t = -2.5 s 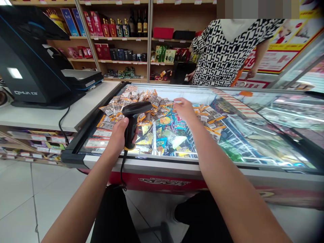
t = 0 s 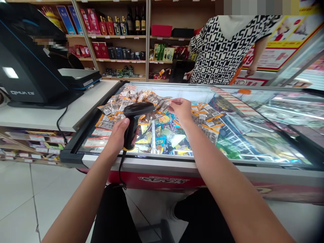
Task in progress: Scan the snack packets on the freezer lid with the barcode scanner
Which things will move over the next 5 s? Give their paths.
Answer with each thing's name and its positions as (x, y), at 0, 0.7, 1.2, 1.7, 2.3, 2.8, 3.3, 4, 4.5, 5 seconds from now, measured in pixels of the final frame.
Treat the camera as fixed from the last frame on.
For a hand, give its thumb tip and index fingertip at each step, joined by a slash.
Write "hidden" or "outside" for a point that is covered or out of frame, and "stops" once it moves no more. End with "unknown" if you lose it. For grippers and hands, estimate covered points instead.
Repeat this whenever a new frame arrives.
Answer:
orange-edged snack packet: (165, 105) (166, 100) (178, 108) hidden hidden hidden hidden hidden hidden hidden
orange-edged snack packet: hidden hidden hidden (158, 111) (161, 100) (158, 102) hidden hidden hidden hidden
right hand: (170, 103)/(170, 102) (173, 97)/(173, 95) (176, 101)/(176, 99) (153, 111)/(155, 110) (164, 107)/(168, 101) (162, 109)/(162, 100) (183, 103)/(185, 96) (162, 107)/(161, 102) (161, 105)/(157, 99) unknown

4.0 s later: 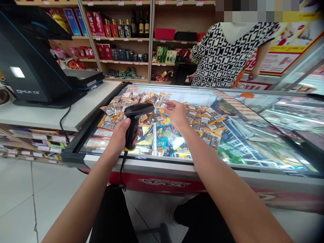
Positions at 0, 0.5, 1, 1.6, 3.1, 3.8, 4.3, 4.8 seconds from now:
black barcode scanner: (135, 119) (136, 119) (135, 119) (135, 120) (138, 120) (138, 120) (137, 121) (142, 125)
orange-edged snack packet: hidden hidden hidden (161, 108) (170, 96) (185, 105) (185, 110) hidden
orange-edged snack packet: hidden hidden hidden hidden hidden hidden (162, 112) (166, 104)
left hand: (132, 118)/(135, 129) (132, 118)/(137, 132) (131, 117)/(136, 130) (133, 117)/(136, 132) (134, 120)/(138, 132) (132, 119)/(137, 131) (133, 119)/(137, 131) (138, 123)/(140, 136)

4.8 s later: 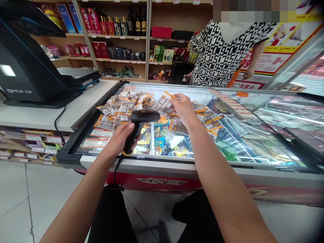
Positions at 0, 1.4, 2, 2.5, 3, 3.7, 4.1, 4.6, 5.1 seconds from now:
black barcode scanner: (139, 125) (138, 123) (138, 123) (139, 123) (126, 114) (125, 103) (127, 106) (134, 117) (127, 108)
orange-edged snack packet: hidden (159, 108) (162, 98) (162, 100) (188, 107) hidden hidden hidden hidden
orange-edged snack packet: hidden hidden hidden hidden hidden (144, 106) (159, 94) (159, 100) (175, 90)
left hand: (135, 122)/(138, 135) (136, 121)/(137, 132) (135, 121)/(137, 134) (137, 121)/(137, 133) (121, 110)/(130, 119) (119, 99)/(129, 107) (121, 107)/(129, 111) (129, 121)/(132, 124) (124, 108)/(126, 114)
right hand: (168, 99)/(170, 99) (159, 113)/(162, 108) (163, 103)/(164, 102) (159, 104)/(162, 106) (188, 106)/(197, 98) (142, 97)/(145, 100) (161, 89)/(162, 94) (160, 92)/(162, 98) (177, 84)/(175, 85)

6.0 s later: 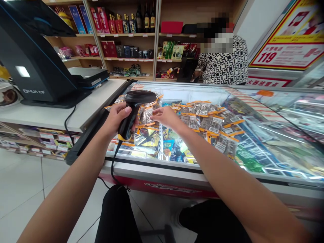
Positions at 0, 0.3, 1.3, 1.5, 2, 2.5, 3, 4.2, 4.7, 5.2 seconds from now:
black barcode scanner: (135, 107) (135, 109) (139, 113) (139, 113) (140, 114) (138, 112) (138, 112) (139, 113) (142, 119) (142, 120)
orange-edged snack packet: (148, 116) (164, 100) hidden hidden hidden hidden hidden hidden hidden hidden
orange-edged snack packet: hidden hidden hidden hidden hidden (152, 121) (170, 108) (172, 107) (170, 112) (170, 113)
left hand: (133, 107)/(137, 110) (134, 109)/(135, 114) (138, 114)/(139, 118) (138, 114)/(138, 118) (139, 115)/(139, 119) (137, 114)/(139, 116) (137, 111)/(136, 117) (138, 111)/(137, 117) (142, 119)/(136, 126) (142, 119)/(137, 127)
right hand: (150, 118)/(152, 116) (166, 106)/(169, 104) (172, 107)/(173, 101) (168, 114)/(168, 109) (187, 112)/(189, 110) (149, 125)/(158, 115) (166, 117)/(174, 100) (184, 106)/(186, 97) (176, 115)/(166, 109) (169, 118)/(163, 112)

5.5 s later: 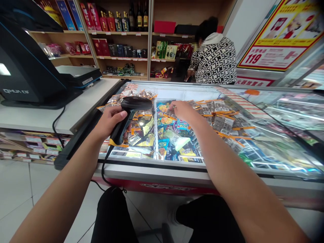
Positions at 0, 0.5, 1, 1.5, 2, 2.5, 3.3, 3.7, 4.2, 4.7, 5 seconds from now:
black barcode scanner: (131, 113) (126, 109) (128, 111) (135, 121) (131, 114) (121, 105) (124, 107) (134, 120) (135, 124) (122, 109) (124, 109)
orange-edged snack packet: hidden hidden (145, 114) (157, 116) (166, 112) hidden hidden hidden hidden hidden hidden
orange-edged snack packet: hidden hidden hidden hidden hidden hidden (145, 111) (162, 112) (161, 109) (183, 119) (183, 119)
left hand: (129, 112)/(127, 119) (126, 106)/(125, 114) (128, 109)/(126, 116) (138, 120)/(132, 127) (131, 112)/(127, 120) (120, 101)/(126, 108) (124, 103)/(123, 113) (134, 122)/(130, 127) (136, 124)/(131, 130) (120, 106)/(122, 115) (122, 107)/(126, 114)
right hand: (173, 110)/(169, 111) (176, 115)/(173, 111) (150, 118)/(147, 113) (165, 119)/(152, 115) (173, 115)/(169, 115) (174, 116)/(173, 116) (153, 108)/(154, 110) (160, 103)/(159, 105) (160, 101)/(159, 104) (185, 99)/(193, 92) (136, 132)/(142, 125)

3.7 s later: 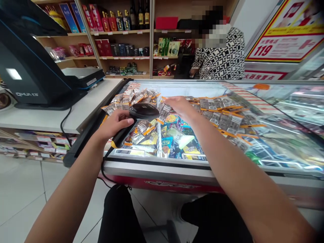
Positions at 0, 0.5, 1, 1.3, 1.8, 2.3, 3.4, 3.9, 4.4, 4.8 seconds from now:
black barcode scanner: (137, 118) (138, 123) (125, 108) (127, 108) (137, 121) (139, 123) (119, 102) (138, 117) (137, 119) (137, 120)
orange-edged snack packet: (165, 110) (163, 107) (186, 117) (186, 117) hidden hidden hidden hidden hidden hidden
orange-edged snack packet: hidden hidden (141, 124) (139, 124) (161, 116) (163, 115) hidden hidden hidden hidden
orange-edged snack packet: hidden hidden hidden hidden hidden hidden (143, 108) (164, 103) stops
left hand: (136, 120)/(133, 125) (139, 122)/(134, 129) (122, 105)/(125, 114) (124, 106)/(128, 113) (137, 123)/(131, 129) (137, 124)/(132, 131) (115, 97)/(124, 107) (137, 121)/(134, 127) (137, 122)/(132, 129) (137, 122)/(131, 129)
right hand: (162, 101)/(162, 103) (163, 100)/(162, 102) (189, 96)/(196, 89) (139, 130)/(145, 124) (164, 122)/(156, 113) (169, 120)/(158, 112) (147, 107)/(145, 106) (169, 97)/(167, 92) (167, 98)/(165, 93) (166, 98)/(164, 94)

